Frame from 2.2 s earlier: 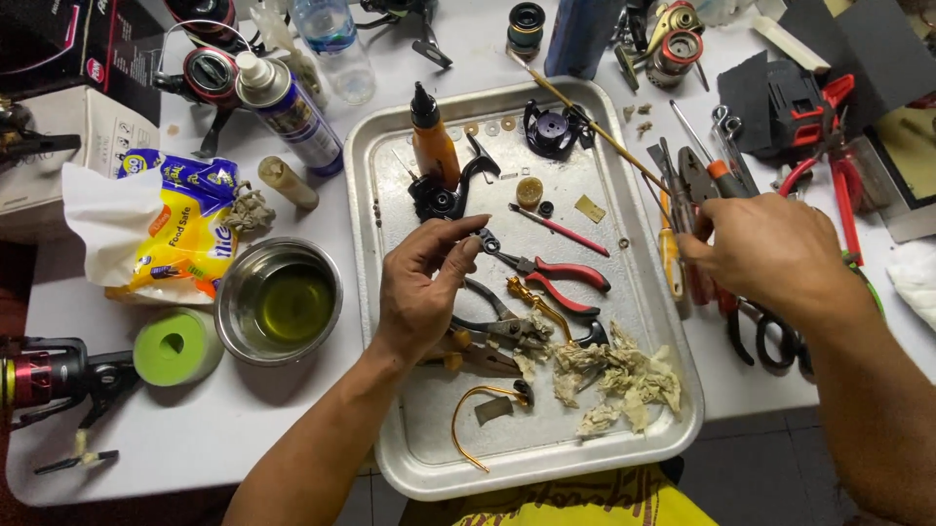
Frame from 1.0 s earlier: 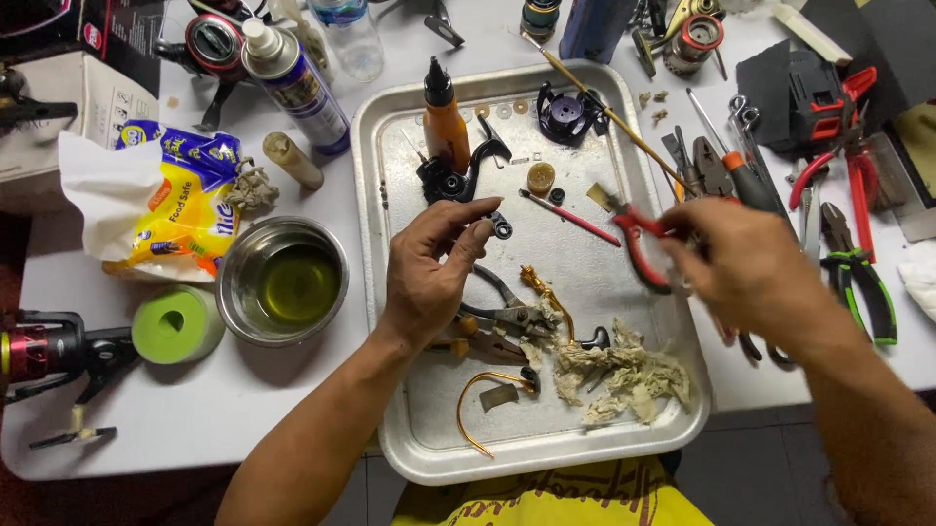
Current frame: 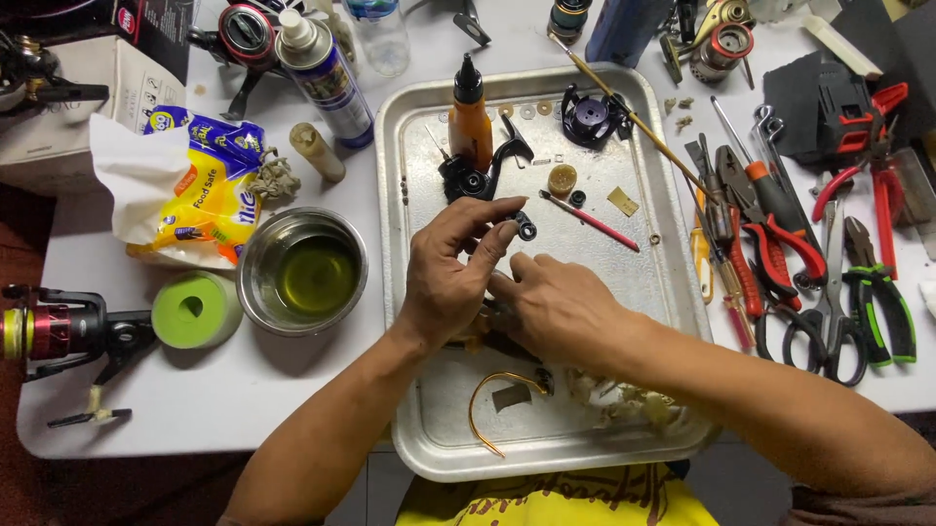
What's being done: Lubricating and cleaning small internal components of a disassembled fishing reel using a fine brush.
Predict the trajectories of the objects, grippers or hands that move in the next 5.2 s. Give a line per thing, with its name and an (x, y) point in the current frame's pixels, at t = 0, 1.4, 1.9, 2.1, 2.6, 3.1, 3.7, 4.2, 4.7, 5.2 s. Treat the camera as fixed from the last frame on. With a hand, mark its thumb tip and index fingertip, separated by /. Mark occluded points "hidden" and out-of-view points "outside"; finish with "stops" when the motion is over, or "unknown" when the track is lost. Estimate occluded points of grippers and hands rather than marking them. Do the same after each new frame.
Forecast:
small black reel part with bearing: (524, 226) (485, 211) (420, 214) (460, 215) (520, 222) (524, 231) (489, 211) (438, 196) (546, 254) (477, 216)
dark gray handled pliers: (496, 310) (823, 263) (823, 263) hidden hidden hidden hidden hidden hidden hidden
yellow handled pliers: (477, 336) (477, 336) (511, 257) (802, 118) (845, 194) (857, 227) stops
large bunch of dirty tissues: (626, 399) (626, 399) (626, 399) (626, 399) (626, 399) (624, 388) (548, 356) (430, 330) (431, 269) (431, 269)
small crumpled tissue: (620, 416) (620, 416) (620, 416) (620, 416) (620, 416) (620, 416) (620, 416) (620, 416) (622, 415) (446, 347)
left hand: (511, 223)/(520, 196) (466, 212)/(473, 181) (401, 220)/(398, 179) (440, 222)/(444, 195) (506, 224)/(512, 200) (512, 236)/(519, 210) (471, 209)/(478, 182) (418, 201)/(413, 168) (540, 259)/(548, 233) (456, 221)/(465, 193)
right hand: (508, 321)/(503, 289) (517, 337)/(508, 285) (486, 289)/(513, 210) (750, 153)/(831, 71) (802, 206)/(865, 168) (660, 407)/(654, 394) (585, 351)/(567, 347) (452, 331)/(436, 305) (634, 423)/(605, 408) (458, 327)/(458, 328)

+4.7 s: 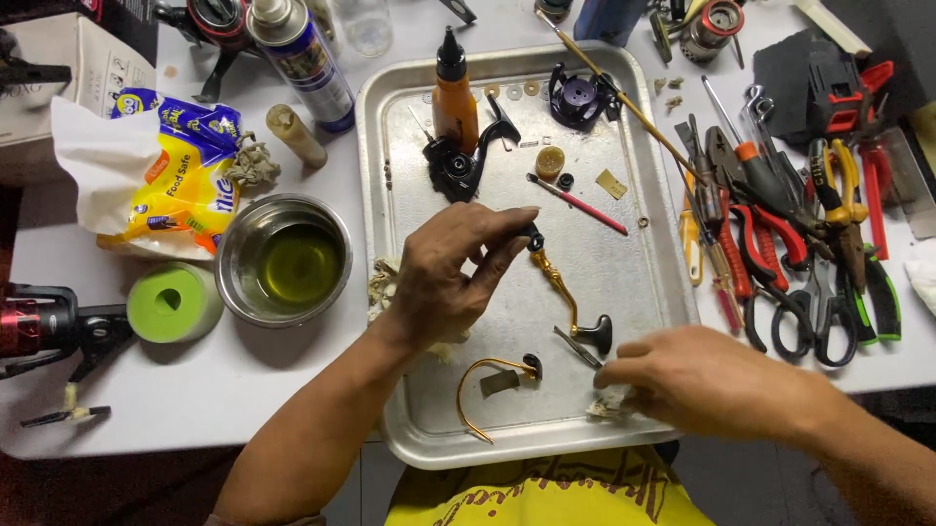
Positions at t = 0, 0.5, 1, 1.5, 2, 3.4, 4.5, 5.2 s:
small black reel part with bearing: (531, 237) (458, 197) (487, 202) (523, 204) (515, 195) (532, 215) (534, 220) (534, 226)
pink fine brush: (582, 206) (582, 206) (582, 206) (571, 185) (613, 148) (607, 149) (637, 175) (630, 194)
small crumpled tissue: (611, 399) (433, 336) (451, 345) stops
left hand: (525, 241)/(532, 215) (435, 202)/(445, 173) (474, 207)/(479, 174) (518, 205)/(518, 182) (503, 198)/(502, 182) (519, 214)/(528, 192) (523, 224)/(529, 202) (527, 228)/(531, 209)
right hand: (623, 406)/(594, 392) (443, 315)/(443, 315) (539, 232)/(536, 208) (581, 197)/(591, 189) (621, 174)/(613, 155) (591, 156)/(581, 141) (624, 193)/(614, 181) (619, 213)/(598, 207)

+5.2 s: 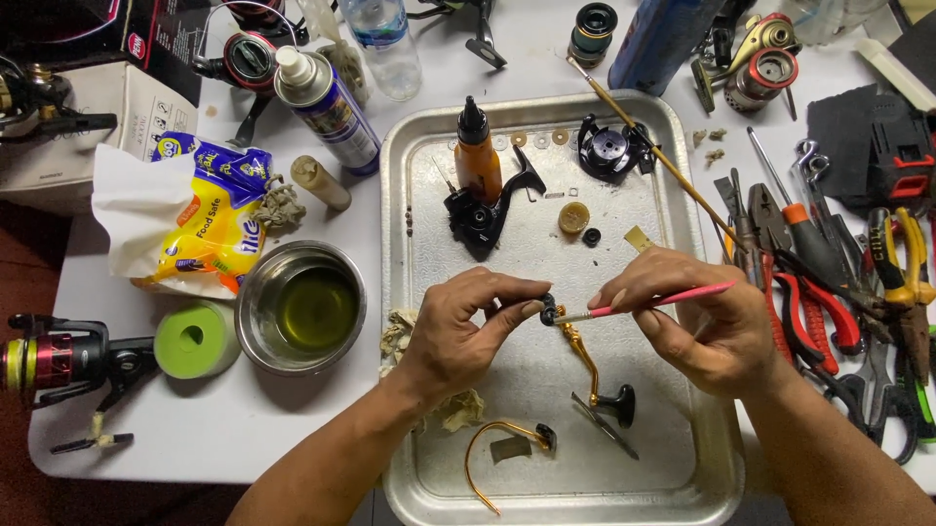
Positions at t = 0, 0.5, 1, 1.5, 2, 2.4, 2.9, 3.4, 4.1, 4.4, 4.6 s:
pink fine brush: (651, 301) (658, 301) (672, 273) (625, 238) (628, 238) (652, 275) (644, 276) (653, 313) (651, 322) (652, 312) (652, 309)
right hand: (639, 314)/(616, 305) (643, 306)/(624, 300) (661, 284)/(656, 272) (615, 239)/(605, 226) (614, 236)/(604, 224) (645, 286)/(637, 270) (634, 289)/(625, 276) (631, 314)/(618, 313) (624, 329)/(612, 325) (626, 318)/(616, 307) (626, 315)/(622, 306)

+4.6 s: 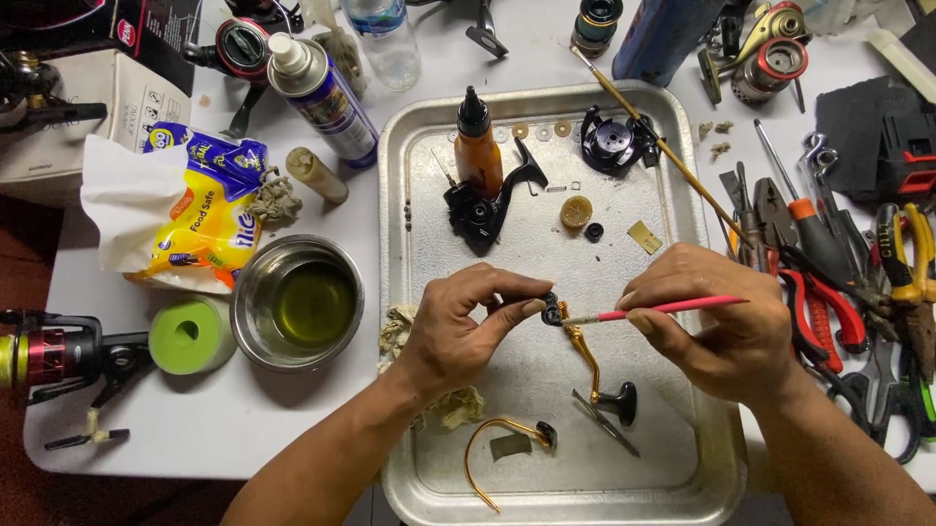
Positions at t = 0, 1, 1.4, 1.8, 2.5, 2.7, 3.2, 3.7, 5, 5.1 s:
pink fine brush: (658, 308) (691, 249) (638, 231) (633, 232) (674, 287) (664, 292) (660, 302) (655, 320) (657, 313) (660, 310)
right hand: (631, 315)/(627, 305) (671, 241)/(674, 249) (617, 225)/(613, 216) (609, 225)/(606, 218) (662, 291)/(652, 287) (646, 299)/(639, 297) (638, 306)/(626, 298) (642, 324)/(625, 321) (637, 315)/(622, 314) (636, 310)/(625, 308)

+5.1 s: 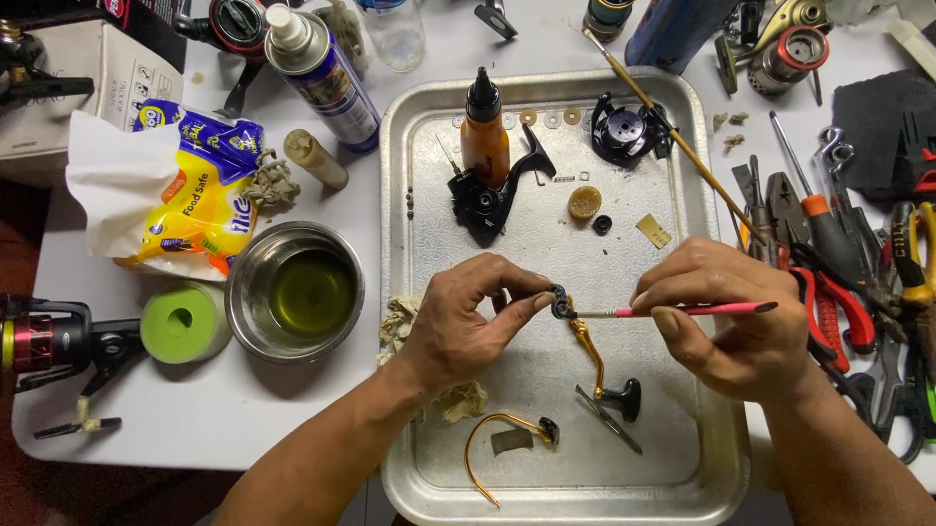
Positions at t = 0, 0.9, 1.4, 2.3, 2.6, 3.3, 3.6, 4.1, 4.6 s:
pink fine brush: (677, 310) (668, 310) (685, 297) (669, 323) (682, 318) (684, 320) (643, 351) (645, 368) (648, 381)
right hand: (652, 309)/(639, 307) (641, 304)/(645, 302) (664, 299)/(663, 305) (642, 323)/(636, 318) (661, 311)/(654, 307) (654, 317)/(655, 318) (610, 348)/(621, 337) (615, 365)/(626, 349) (615, 367)/(626, 355)

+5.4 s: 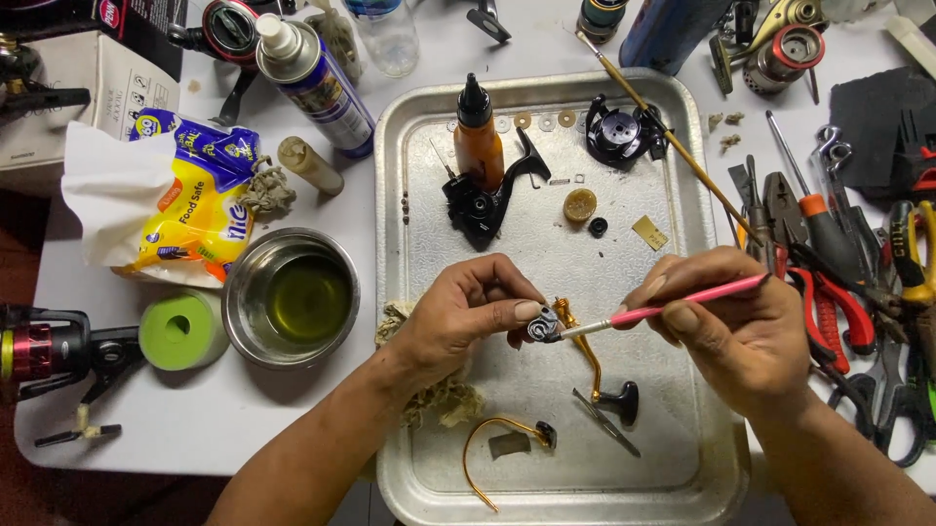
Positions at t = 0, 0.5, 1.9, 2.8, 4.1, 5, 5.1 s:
small black reel part with bearing: (541, 327) (539, 333) (551, 339) (555, 321) (548, 296) stops
pink fine brush: (665, 305) (658, 307) (679, 332) (673, 339) (659, 222) (643, 214) (669, 224)
left hand: (534, 312)/(533, 303) (532, 319)/(534, 309) (544, 330)/(545, 314) (546, 317)/(556, 297) (534, 296)/(535, 285) stops
right hand: (672, 317)/(661, 293) (664, 312)/(654, 299) (676, 346)/(652, 335) (653, 332)/(649, 327) (650, 229)/(650, 211) (629, 223)/(634, 206) (649, 228)/(657, 216)

